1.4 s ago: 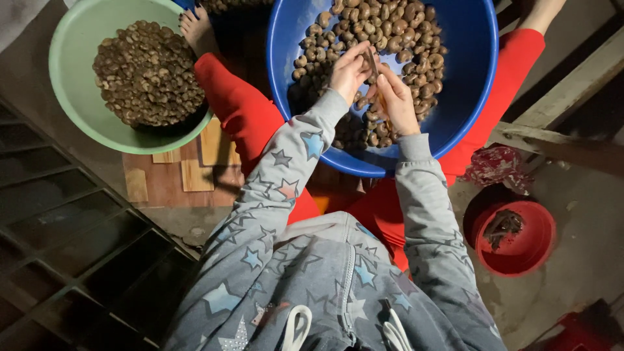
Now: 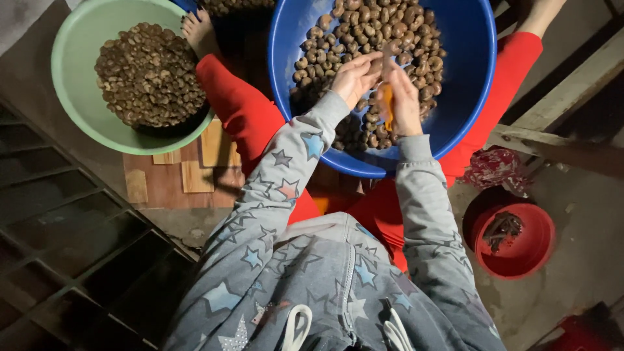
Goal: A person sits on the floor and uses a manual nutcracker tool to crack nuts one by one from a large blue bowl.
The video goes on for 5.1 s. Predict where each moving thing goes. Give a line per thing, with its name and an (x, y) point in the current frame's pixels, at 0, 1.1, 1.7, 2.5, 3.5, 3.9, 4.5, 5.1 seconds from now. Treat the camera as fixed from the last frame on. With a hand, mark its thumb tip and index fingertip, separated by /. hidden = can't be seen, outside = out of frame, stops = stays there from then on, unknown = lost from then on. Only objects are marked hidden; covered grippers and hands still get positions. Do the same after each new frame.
small knife with orange handle: (387, 88) (382, 88) (386, 88) (383, 89) (427, 85) (485, 219) (413, 96) (389, 90)
left hand: (369, 65)/(380, 53) (370, 62)/(374, 58) (372, 64)/(375, 44) (367, 62)/(371, 46) (359, 65)/(369, 62) (373, 91)/(378, 89) (378, 77)/(379, 74) (366, 75)/(366, 64)
right hand: (394, 73)/(386, 57) (384, 78)/(390, 53) (393, 73)/(391, 54) (387, 75)/(385, 56) (406, 80)/(411, 72) (466, 217)/(466, 215) (424, 89)/(406, 93) (399, 80)/(389, 73)

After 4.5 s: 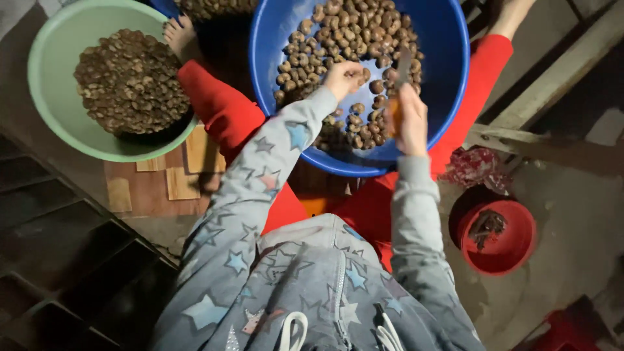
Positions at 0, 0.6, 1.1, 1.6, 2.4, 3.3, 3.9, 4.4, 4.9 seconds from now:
small knife with orange handle: (398, 93) (375, 88) (366, 90) (371, 95) (377, 90) (375, 88) (371, 90) (364, 91) (377, 84)
left hand: (363, 76)/(365, 74) (352, 75)/(352, 64) (350, 71)/(348, 57) (349, 84)/(344, 43) (357, 82)/(349, 47) (358, 66)/(362, 64) (359, 69)/(357, 65) (356, 73)/(356, 56) (354, 73)/(352, 67)
right hand: (408, 85)/(391, 90) (384, 78)/(374, 72) (370, 83)/(360, 73) (374, 79)/(370, 62) (383, 77)/(375, 68) (384, 77)/(374, 65) (380, 78)/(370, 67) (364, 83)/(365, 61) (378, 78)/(374, 62)

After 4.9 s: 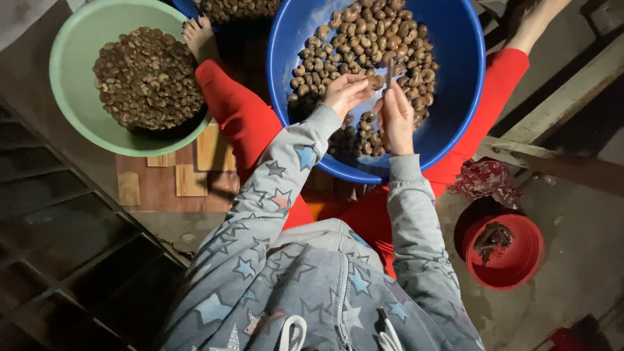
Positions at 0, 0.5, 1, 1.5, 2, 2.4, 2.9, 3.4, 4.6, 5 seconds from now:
small knife with orange handle: (388, 98) (386, 98) (392, 97) (397, 97) (382, 108) (391, 105) (384, 109) (392, 103) (377, 103) (376, 102)
brown cashew nut: hidden hidden hidden (379, 90) (372, 86) (374, 89) (371, 90) (371, 90) (366, 86) (364, 87)
left hand: (365, 85)/(364, 78) (368, 87)/(368, 71) (349, 69)/(353, 72) (381, 98)/(381, 86) (375, 89)/(374, 82) (371, 88)/(373, 85) (366, 85)/(368, 89) (369, 82)/(366, 97) (364, 83)/(366, 77) (363, 83)/(367, 77)
right hand: (390, 92)/(386, 76) (394, 87)/(386, 75) (367, 125)/(369, 110) (388, 90)/(386, 102) (386, 95)/(380, 84) (399, 90)/(386, 85) (386, 96)/(377, 81) (400, 92)/(389, 81) (380, 99)/(378, 78) (378, 100)/(379, 79)

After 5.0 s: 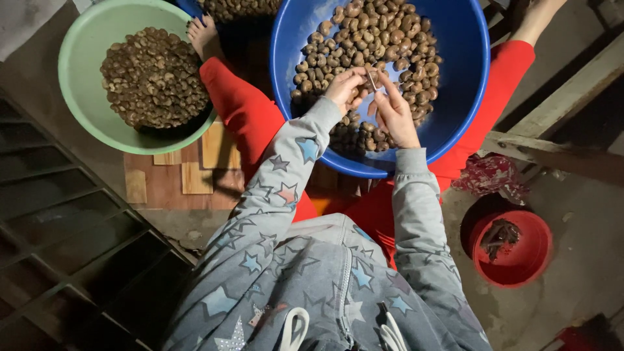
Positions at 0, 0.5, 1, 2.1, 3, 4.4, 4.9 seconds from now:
left hand: (365, 77)/(368, 71) (361, 74)/(366, 71) (397, 107)/(393, 107) (363, 107)/(360, 109) (372, 72)/(375, 62) (375, 77)/(377, 55) (367, 70)/(378, 55)
right hand: (380, 94)/(380, 72) (381, 93)/(377, 75) (375, 103)/(382, 87) (444, 226)/(439, 229) (388, 78)/(381, 62) (397, 81)/(388, 73) (379, 87)/(376, 74)

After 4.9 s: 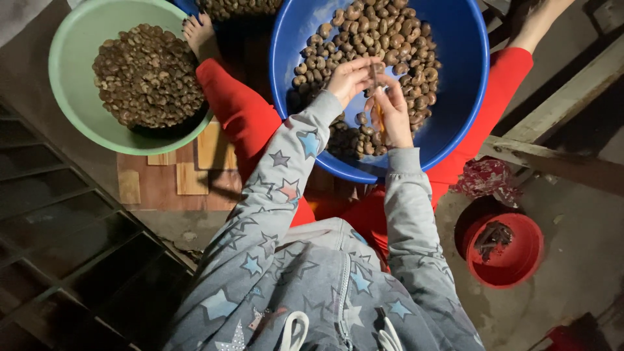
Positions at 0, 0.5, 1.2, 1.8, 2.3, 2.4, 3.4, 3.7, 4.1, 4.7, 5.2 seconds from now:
left hand: (367, 72)/(379, 58) (372, 79)/(376, 63) (369, 75)/(375, 64) (372, 72)/(375, 67) (374, 71)/(376, 66) (373, 70)/(374, 66) (369, 66)/(367, 66) (368, 68)/(367, 67) (365, 70)/(367, 70) (365, 70)/(370, 60) (366, 78)/(371, 66)
right hand: (380, 89)/(377, 76) (399, 83)/(387, 71) (392, 84)/(382, 70) (397, 84)/(387, 74) (399, 82)/(387, 75) (396, 83)/(387, 75) (393, 84)/(384, 73) (386, 86)/(379, 73) (386, 84)/(376, 74) (386, 85)/(377, 74) (392, 84)/(381, 77)

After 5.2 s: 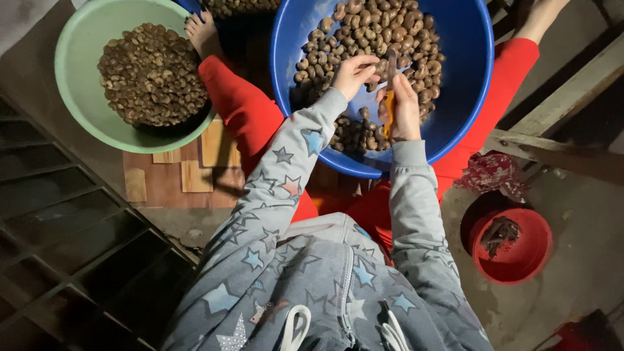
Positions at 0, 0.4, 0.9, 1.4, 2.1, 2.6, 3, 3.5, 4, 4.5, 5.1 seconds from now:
small knife with orange handle: (390, 92) (390, 95) (454, 137) (474, 236) (391, 90) (384, 97) (389, 99) (383, 100) (393, 93) (389, 101) (380, 96)
brown cashew nut: hidden hidden hidden (367, 81) (369, 80) (365, 83) (366, 79) (365, 82) (372, 83) (370, 81) (358, 72)
left hand: (372, 71)/(377, 59) (373, 77)/(373, 52) (351, 86)/(353, 81) (362, 85)/(366, 82) (363, 82)/(365, 70) (361, 80)/(363, 69) (368, 82)/(369, 65) (364, 85)/(359, 48) (364, 87)/(359, 48) (366, 83)/(369, 70) (356, 77)/(360, 60)
right hand: (399, 77)/(387, 69) (398, 77)/(386, 72) (441, 135)/(449, 124) (465, 215)/(457, 223) (397, 87)/(388, 78) (387, 90)/(378, 77) (393, 88)/(386, 75) (387, 93)/(380, 77) (397, 87)/(386, 86) (394, 87)/(384, 72) (379, 98)/(379, 79)

